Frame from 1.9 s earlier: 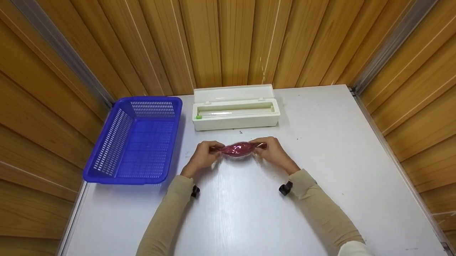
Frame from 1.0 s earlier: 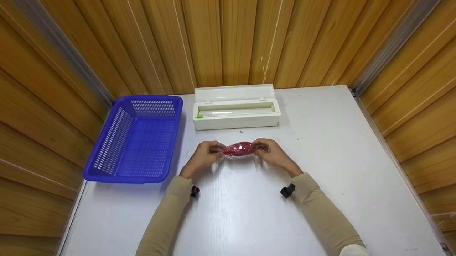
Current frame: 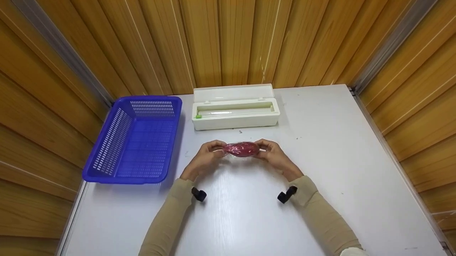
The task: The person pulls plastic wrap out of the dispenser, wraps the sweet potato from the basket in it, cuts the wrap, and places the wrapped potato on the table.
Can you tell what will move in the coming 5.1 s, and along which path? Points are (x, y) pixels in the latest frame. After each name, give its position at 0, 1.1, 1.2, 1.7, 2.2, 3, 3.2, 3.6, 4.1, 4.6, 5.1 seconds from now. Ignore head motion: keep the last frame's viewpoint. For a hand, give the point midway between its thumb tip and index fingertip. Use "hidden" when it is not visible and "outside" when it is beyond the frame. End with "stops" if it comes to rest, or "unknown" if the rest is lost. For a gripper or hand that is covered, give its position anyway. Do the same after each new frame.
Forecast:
left hand: (230, 153) (233, 144) (232, 144) (231, 142) (231, 143) (232, 145) (233, 145) (231, 144) (230, 144) (229, 146) (229, 150)
right hand: (255, 153) (254, 149) (254, 148) (253, 144) (253, 144) (252, 143) (251, 143) (252, 142) (254, 143) (254, 144) (254, 147)

